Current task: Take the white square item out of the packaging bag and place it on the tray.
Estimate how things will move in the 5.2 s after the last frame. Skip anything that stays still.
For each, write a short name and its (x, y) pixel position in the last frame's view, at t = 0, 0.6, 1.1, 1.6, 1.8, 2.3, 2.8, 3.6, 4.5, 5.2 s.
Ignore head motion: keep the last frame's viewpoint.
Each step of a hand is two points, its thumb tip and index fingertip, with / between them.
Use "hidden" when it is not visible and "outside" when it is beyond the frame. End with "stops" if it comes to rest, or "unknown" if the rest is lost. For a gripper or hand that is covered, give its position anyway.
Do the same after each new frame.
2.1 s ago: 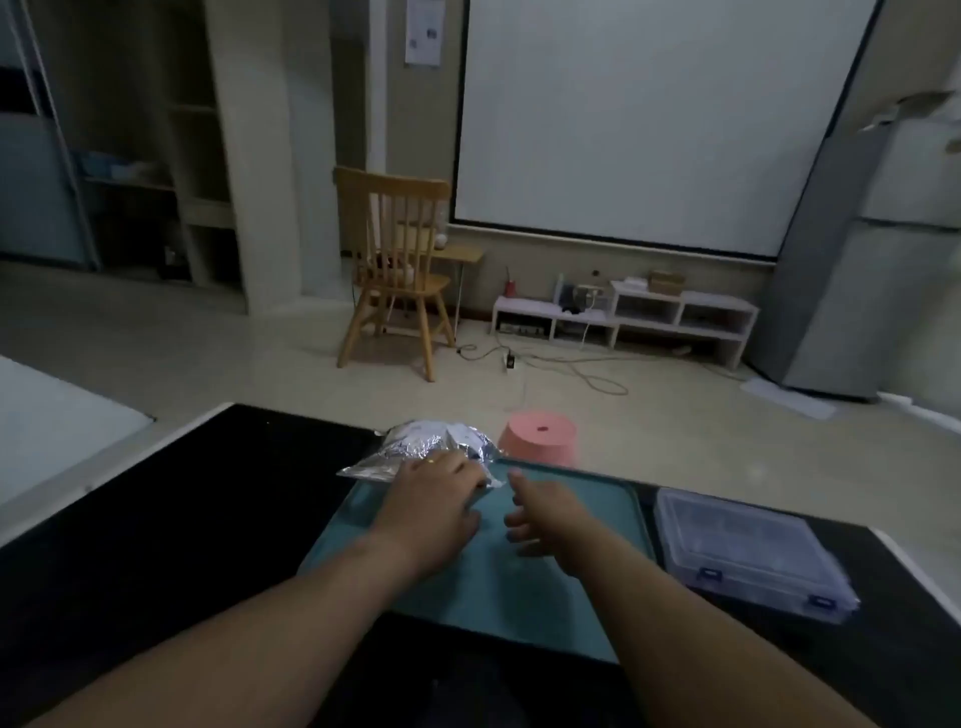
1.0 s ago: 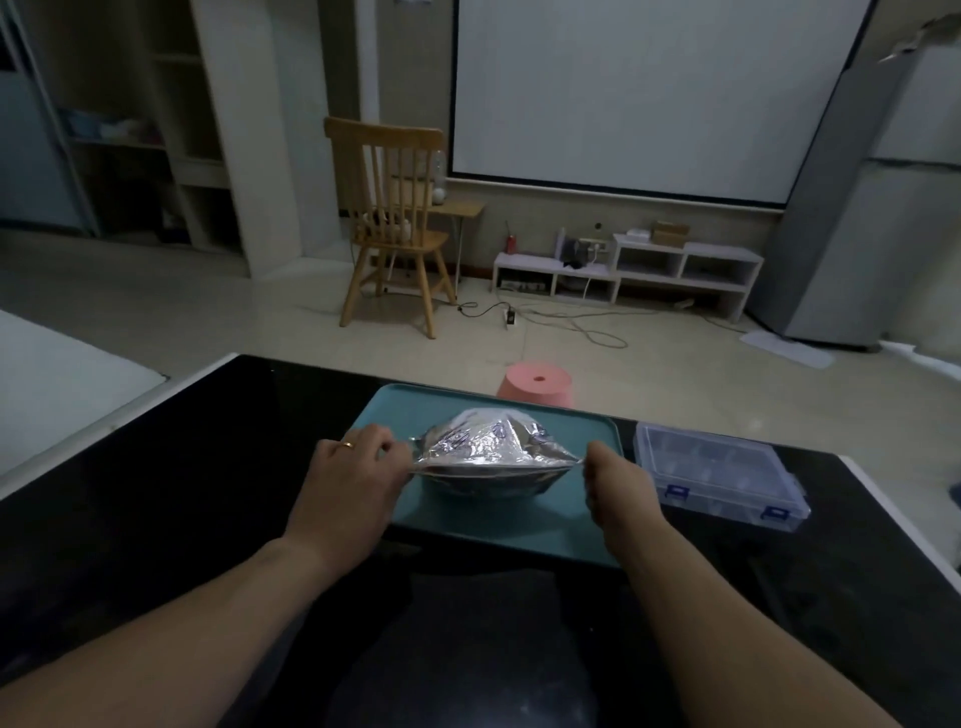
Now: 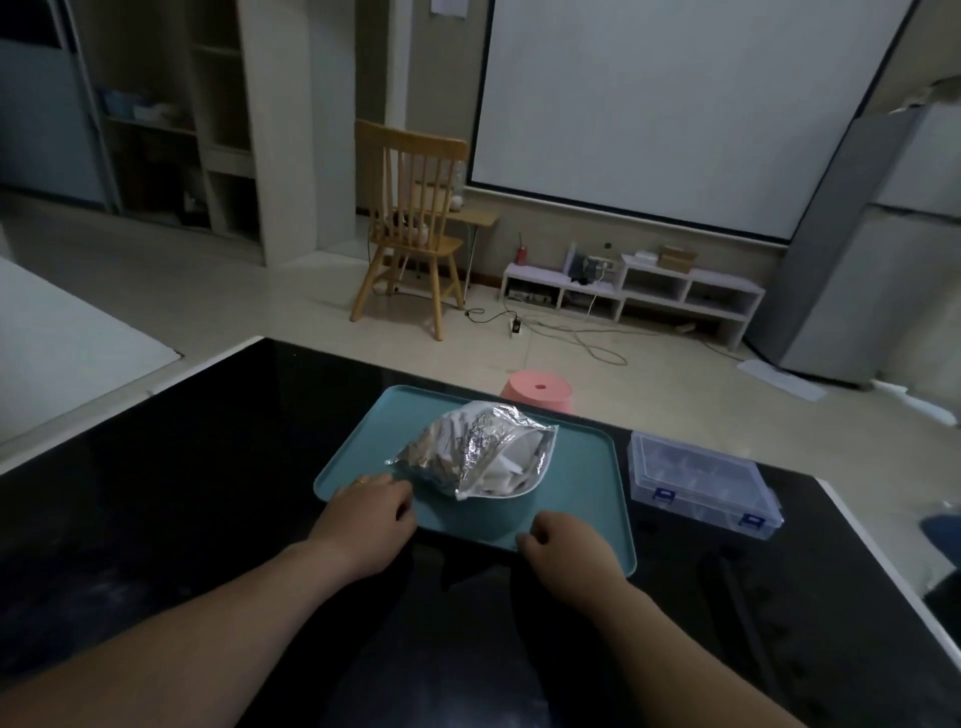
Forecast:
silver foil packaging bag: (478, 450) (461, 549) (456, 529) (454, 532) (459, 531) (420, 496) (416, 489) (452, 509) (447, 472) (421, 447)
teal tray: (478, 507) (463, 607) stops
pile of white square pads: hidden hidden hidden hidden hidden (509, 559) (521, 609) (521, 609) (549, 580) (501, 594)
left hand: (412, 507)/(404, 518) (396, 470)/(381, 491) (428, 469)/(436, 498) (436, 480)/(430, 505) (434, 465)/(417, 493) (385, 427)/(364, 450) (379, 425)/(360, 451) (413, 445)/(406, 459) (446, 404)/(435, 405) (387, 373)/(376, 377)
right hand: (521, 532)/(539, 551) (531, 550)/(533, 538) (450, 588)/(451, 515) (437, 553)/(458, 494) (476, 542)/(479, 537) (482, 595)/(504, 496) (495, 506)/(484, 475) (475, 516)/(474, 482) (511, 535)/(554, 466) (498, 508)/(522, 456)

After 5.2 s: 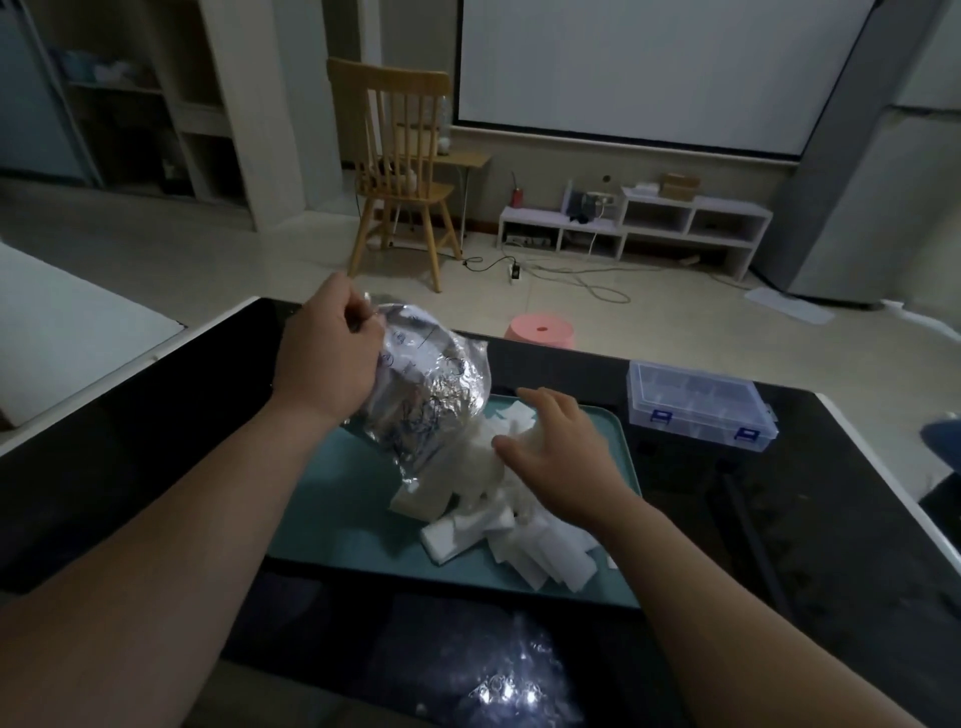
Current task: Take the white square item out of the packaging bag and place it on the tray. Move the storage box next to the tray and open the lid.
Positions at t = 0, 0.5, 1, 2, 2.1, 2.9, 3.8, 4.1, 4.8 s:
silver foil packaging bag: (420, 387) (404, 440) (332, 439) stops
clear plastic storage box: (700, 405) (700, 405) (700, 405) (700, 405) (700, 405) (700, 405) (713, 413) (744, 472) (768, 544)
pile of white square pads: (495, 503) (495, 496) (528, 485) (538, 495) (538, 493) (477, 475) (443, 465) stops
left hand: (375, 311)/(364, 316) (426, 426)/(418, 385) (524, 515)/(511, 433) (511, 447)/(515, 441) (502, 452)/(511, 418) (540, 600)/(520, 584) (665, 405)/(649, 407) (691, 458)/(659, 437) (698, 568)/(672, 515)
right hand: (496, 436)/(518, 387) (531, 450)/(530, 423) (550, 489)/(560, 474) (599, 468)/(578, 438) (610, 474)/(592, 431) (600, 562)/(594, 527) (774, 427)/(771, 428) (812, 504)/(818, 496) (805, 614)/(844, 557)

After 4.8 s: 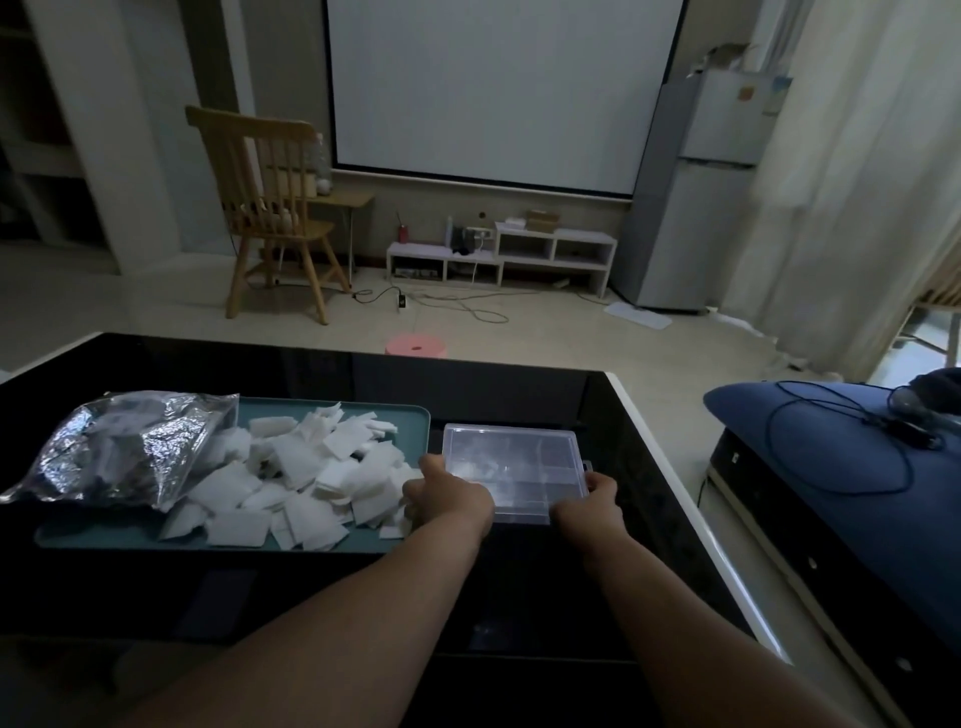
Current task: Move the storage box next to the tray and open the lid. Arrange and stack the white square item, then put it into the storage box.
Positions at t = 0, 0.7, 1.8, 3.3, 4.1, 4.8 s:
clear plastic storage box: (514, 471) (509, 485) (473, 463) (483, 458) stops
left hand: (461, 496)/(447, 462) (453, 481)/(440, 448) (402, 366)/(387, 329) (340, 403)/(349, 412) (287, 425)/(302, 424) (300, 429)/(315, 433)
right hand: (549, 521)/(583, 478) (558, 469)/(574, 485) (488, 427)/(513, 380) (358, 402)/(351, 408) (339, 492)/(353, 457) (349, 442)/(351, 451)

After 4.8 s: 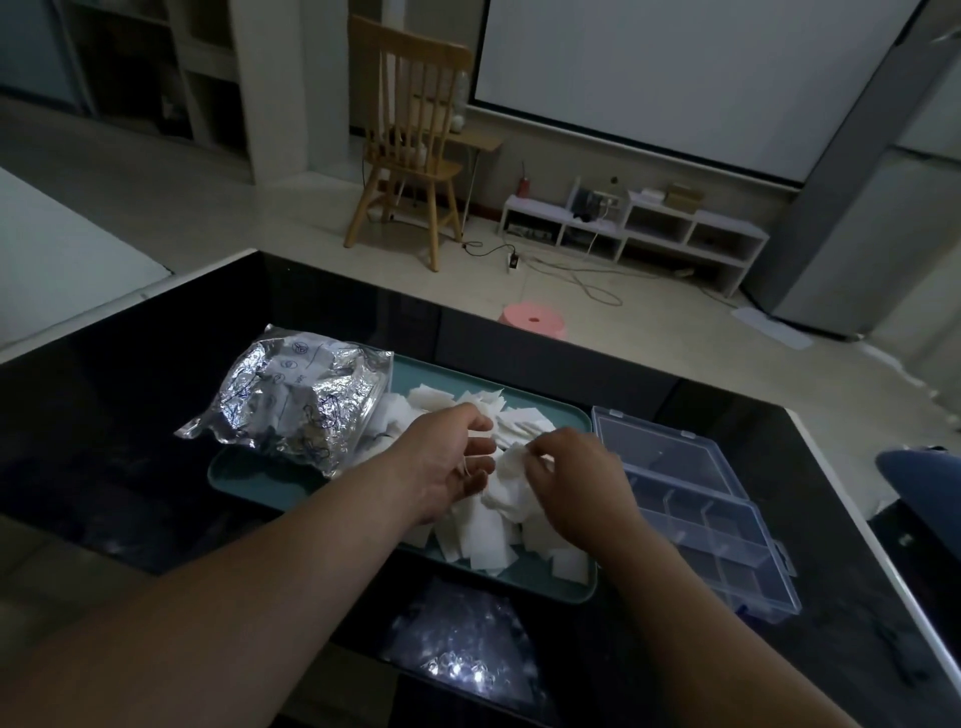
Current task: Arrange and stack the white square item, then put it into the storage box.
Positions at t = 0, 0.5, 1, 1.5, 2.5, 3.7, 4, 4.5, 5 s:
small stack of white square pads: (466, 462) (488, 441) (530, 464) (506, 482) (498, 482) (493, 475) (491, 477) (506, 466) (500, 467)
left hand: (486, 425)/(496, 431) (496, 425)/(502, 430) (553, 421)/(562, 434) (548, 448)/(544, 447) (533, 451)/(526, 455) (510, 455)/(521, 450) (508, 465)/(524, 466) (532, 464)/(532, 452) (527, 432)/(532, 446)
right hand: (531, 450)/(526, 457) (503, 450)/(492, 437) (540, 445)/(535, 444) (560, 527)/(569, 491) (577, 501)/(584, 488) (553, 506)/(557, 477) (527, 545)/(546, 509) (574, 469)/(568, 467) (581, 448)/(582, 448)

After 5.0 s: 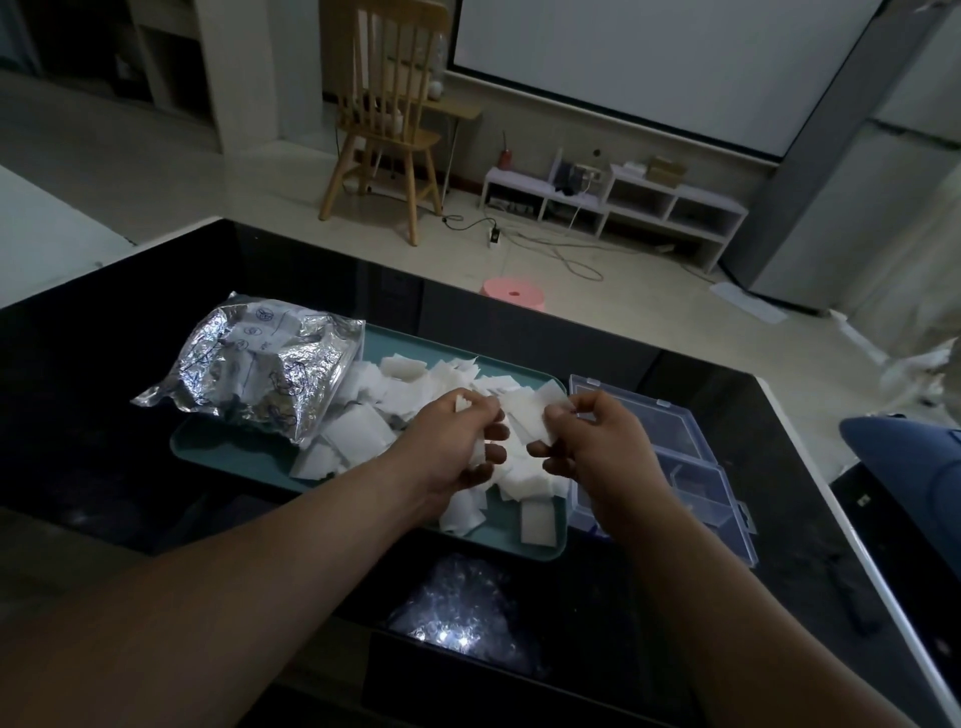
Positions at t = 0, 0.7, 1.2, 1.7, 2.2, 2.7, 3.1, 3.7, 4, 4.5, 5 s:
small stack of white square pads: (471, 431) (481, 427) (494, 437) (502, 446) (502, 437) (500, 441) (520, 454) (552, 433) (582, 434) (609, 431) (591, 453)
left hand: (498, 396)/(503, 410) (503, 401)/(502, 411) (510, 421)/(510, 426) (517, 393)/(547, 430) (515, 394)/(538, 421) (526, 383)/(550, 421) (546, 385)/(575, 438) (551, 400)/(581, 425) (577, 426)/(595, 420) (580, 441)/(591, 421) (576, 446)/(589, 425)
right hand: (552, 411)/(553, 412) (563, 398)/(554, 403) (551, 451)/(544, 440) (534, 432)/(534, 429) (544, 415)/(532, 423) (497, 461)/(519, 445) (502, 488)/(531, 451) (549, 451)/(568, 439) (592, 428)/(601, 428) (618, 441)/(631, 437) (607, 459)/(607, 465)

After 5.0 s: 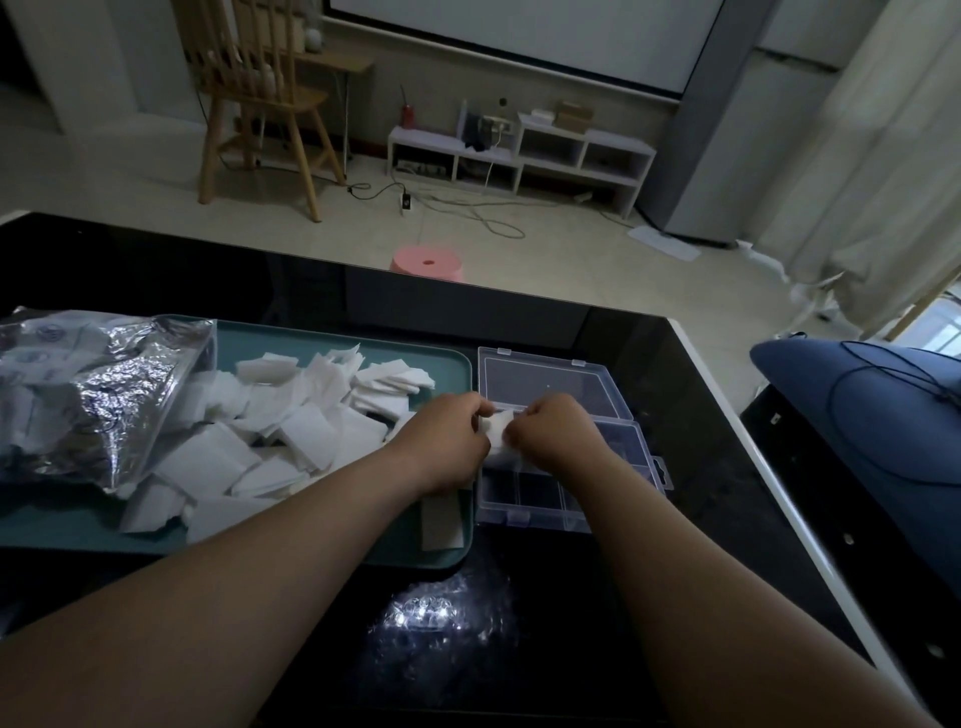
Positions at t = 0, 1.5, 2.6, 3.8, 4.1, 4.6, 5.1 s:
small stack of white square pads: hidden (397, 452) (397, 395) (391, 392) (367, 400) (380, 426) (371, 424)
left hand: (477, 428)/(492, 402) (393, 460)/(368, 441) (374, 395)/(391, 396) (391, 381)/(409, 395) (368, 385)/(393, 381) (389, 352)/(438, 387) (385, 340)/(435, 377)
right hand: (518, 434)/(519, 440) (425, 452)/(415, 456) (418, 397)/(412, 404) (409, 373)/(418, 379) (392, 389)/(408, 372) (338, 460)/(383, 404) (352, 447)/(381, 403)

